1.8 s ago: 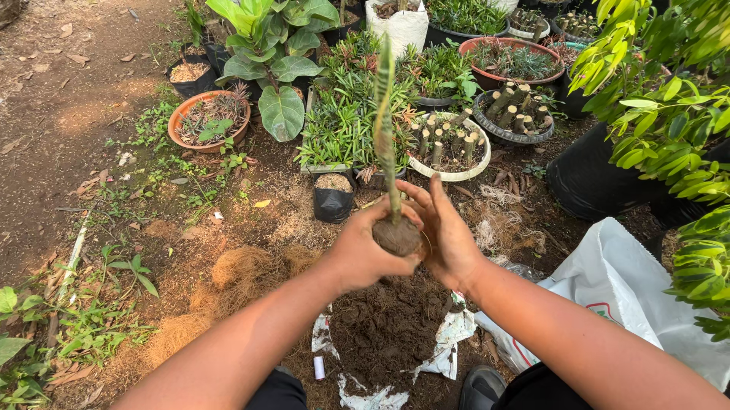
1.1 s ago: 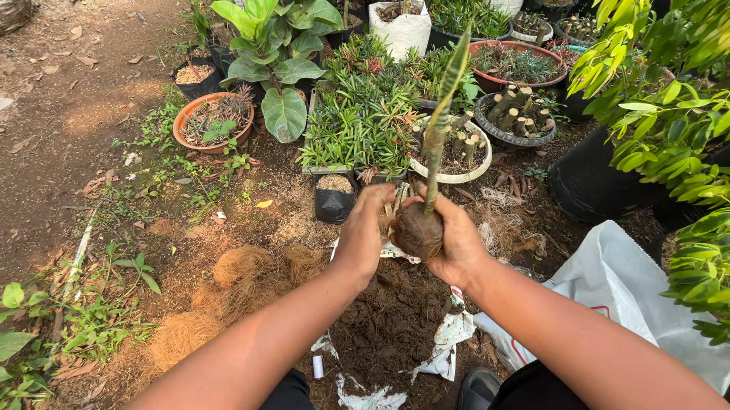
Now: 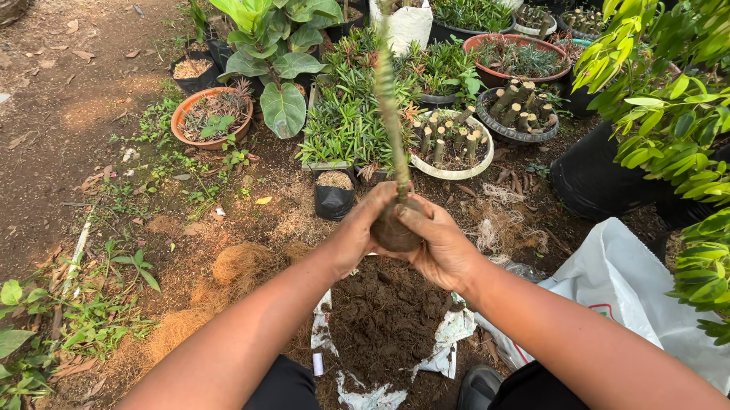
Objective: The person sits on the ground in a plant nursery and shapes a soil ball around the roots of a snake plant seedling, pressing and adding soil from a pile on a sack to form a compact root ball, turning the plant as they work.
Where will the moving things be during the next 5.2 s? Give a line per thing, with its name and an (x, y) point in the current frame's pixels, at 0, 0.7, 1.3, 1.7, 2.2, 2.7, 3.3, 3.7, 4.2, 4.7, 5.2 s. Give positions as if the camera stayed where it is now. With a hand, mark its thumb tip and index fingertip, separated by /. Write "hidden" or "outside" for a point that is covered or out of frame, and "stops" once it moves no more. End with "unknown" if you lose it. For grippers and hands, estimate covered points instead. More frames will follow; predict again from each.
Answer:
snake plant seedling with soil root ball: (397, 221) (407, 215) (393, 224) (371, 232) (350, 245) (366, 244) (366, 224) (363, 201) (372, 198) (389, 217) (392, 226)
small clump of soil: hidden hidden hidden hidden hidden hidden (401, 254) (418, 205) (414, 217) (432, 215) (419, 225)
left hand: (387, 188)/(411, 189) (402, 209)/(410, 194) (410, 264)/(387, 205) (387, 269)/(378, 219) (364, 282)/(339, 221) (381, 278)/(368, 236) (382, 252)/(367, 210) (381, 226)/(364, 192) (387, 227)/(372, 186) (403, 251)/(391, 200) (391, 229)/(395, 200)
right hand: (406, 205)/(390, 195) (404, 219)/(395, 198) (413, 214)/(387, 215) (410, 225)/(408, 218) (417, 270)/(409, 259) (395, 295)/(381, 279) (398, 260)/(394, 255) (420, 213)/(420, 210) (428, 219)/(412, 210) (436, 217)/(425, 208) (428, 237)/(423, 216)

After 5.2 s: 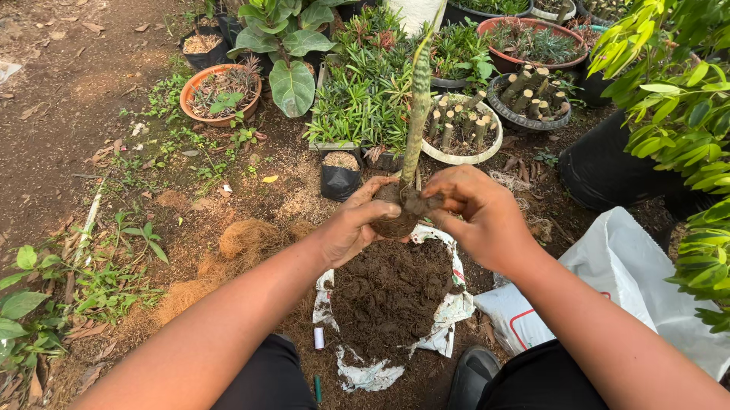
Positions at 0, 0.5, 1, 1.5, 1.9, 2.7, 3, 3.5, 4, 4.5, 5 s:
snake plant seedling with soil root ball: (397, 205) (392, 205) (399, 217) (397, 212) (395, 225) (404, 239) (405, 223) (391, 208) (396, 207) (395, 239) (399, 240)
small clump of soil: (423, 204) (423, 226) (428, 233) (424, 217) hidden hidden hidden hidden hidden hidden hidden
left hand: (395, 207)/(401, 180) (403, 230)/(403, 188) (407, 247)/(416, 212) (405, 229)/(415, 203) (399, 221)/(414, 210) (419, 263)/(431, 234) (415, 239)/(423, 217) (400, 232)/(403, 199) (402, 231)/(406, 186) (400, 265)/(418, 243) (409, 264)/(420, 244)
right hand: (432, 216)/(428, 195) (426, 240)/(417, 219) (432, 245)/(426, 225) (426, 229)/(417, 210) (415, 244)/(416, 225) (433, 258)/(428, 244) (434, 233)/(430, 224) (427, 210)/(417, 198) (424, 220)/(425, 204) (422, 268)/(425, 252) (433, 262)/(441, 244)

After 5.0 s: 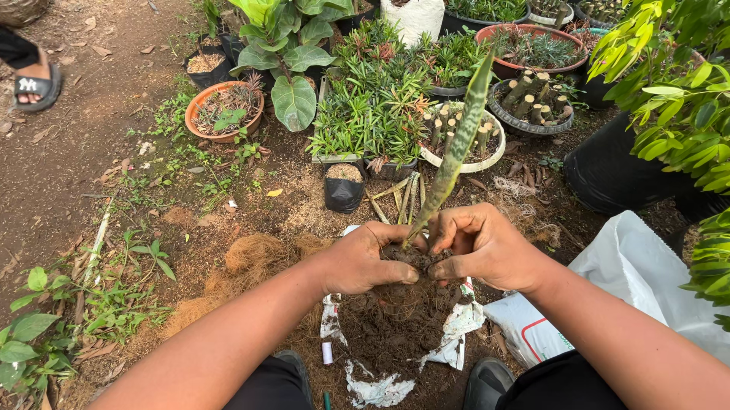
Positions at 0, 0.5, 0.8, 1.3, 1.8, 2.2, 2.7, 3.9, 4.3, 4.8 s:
snake plant seedling with soil root ball: (405, 253) (399, 247) (404, 270) (412, 282) (428, 281) (462, 283) (484, 297) (470, 234) (483, 239) (538, 222)
left hand: (415, 277)/(426, 256) (414, 253)/(425, 243) (416, 284)/(431, 270) (426, 300)/(441, 279) (441, 298)/(455, 280) (472, 299)/(489, 290) (493, 319)/(501, 312) (470, 262)/(493, 229) (492, 266)/(508, 219) (550, 242)/(550, 197)
right hand: (439, 274)/(447, 256) (435, 256)/(426, 244) (433, 297)/(439, 279) (455, 304)/(456, 279) (476, 305)/(468, 279) (519, 303)/(505, 279) (552, 329)/(509, 296) (547, 325)/(533, 316) (533, 231)/(500, 214) (568, 217)/(527, 214)

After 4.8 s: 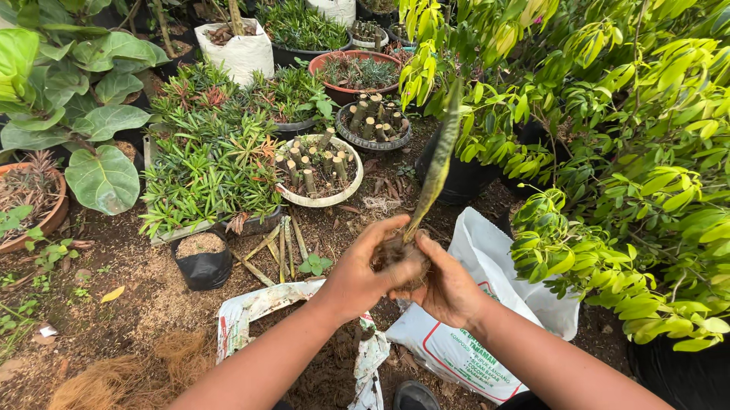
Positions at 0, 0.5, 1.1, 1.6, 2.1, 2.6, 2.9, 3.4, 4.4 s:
snake plant seedling with soil root ball: (400, 251) (408, 243) (411, 253) (410, 258) (411, 252) (410, 251) (398, 247) (315, 266) (265, 305)
left hand: (413, 272)/(403, 224) (416, 251)/(410, 228) (408, 243)/(421, 224) (398, 246)/(415, 232) (411, 280)/(425, 225) (407, 269)/(416, 230) (402, 271)/(407, 222) (329, 284)/(323, 238) (232, 284)/(263, 269)
right hand: (423, 238)/(392, 242) (432, 231)/(405, 229) (432, 237)/(405, 232) (431, 240)/(405, 231) (428, 244)/(405, 235) (428, 246)/(404, 235) (420, 251)/(398, 227) (339, 245)/(314, 234) (274, 270)/(243, 276)

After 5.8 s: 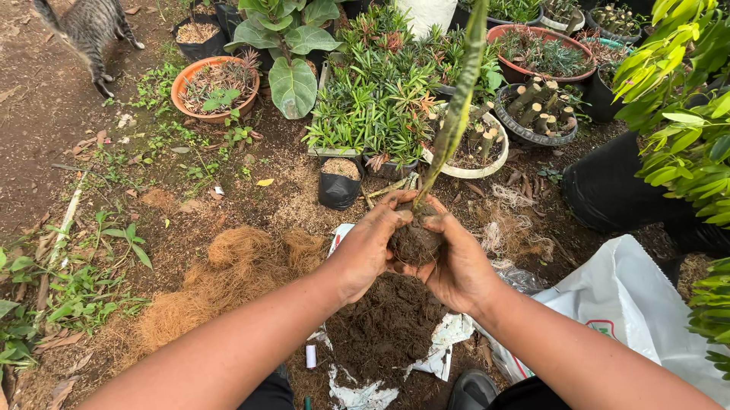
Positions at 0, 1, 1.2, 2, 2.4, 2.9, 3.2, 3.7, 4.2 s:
snake plant seedling with soil root ball: (415, 233) (402, 221) (402, 216) (402, 216) (394, 208) (403, 210) (406, 190) (426, 220) (423, 215)
left hand: (400, 208)/(418, 196) (434, 224)/(418, 212) (430, 221)/(416, 216) (365, 175)/(402, 190) (374, 176)/(392, 189) (369, 174)/(394, 176) (428, 223)/(404, 170) (439, 260)/(430, 192) (440, 252)/(428, 185)
right hand: (434, 218)/(415, 194) (460, 192)/(392, 205) (458, 196)/(394, 202) (418, 188)/(402, 189) (414, 181)/(394, 187) (423, 188)/(406, 181) (444, 185)/(423, 170) (447, 181)/(415, 190) (447, 186)/(414, 199)

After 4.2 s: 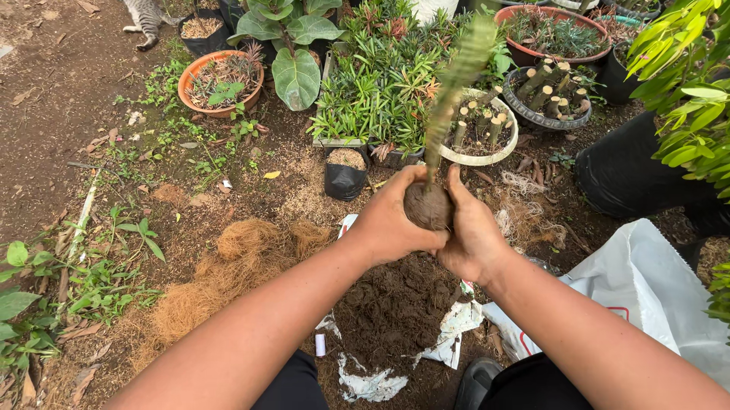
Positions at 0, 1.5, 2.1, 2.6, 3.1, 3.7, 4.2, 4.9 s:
snake plant seedling with soil root ball: (428, 202) (375, 228) (368, 218) (378, 201) (392, 208) (405, 217) (394, 225) (405, 217)
fibrous clump of soil: hidden hidden (460, 278) (459, 233) (459, 218) (454, 215) (476, 210) hidden
left hand: (445, 238)/(433, 172) (392, 261)/(376, 210) (384, 248)/(374, 199) (388, 227)/(377, 193) (397, 231)/(395, 188) (409, 211)/(410, 203) (398, 210)/(398, 200) (399, 195)/(410, 193)
right hand: (452, 172)/(419, 186) (468, 294)/(457, 282) (467, 286)/(462, 284) (466, 218)/(480, 229) (457, 193)/(452, 201) (420, 232)/(438, 198) (456, 225)/(454, 213) (415, 206)/(406, 181)

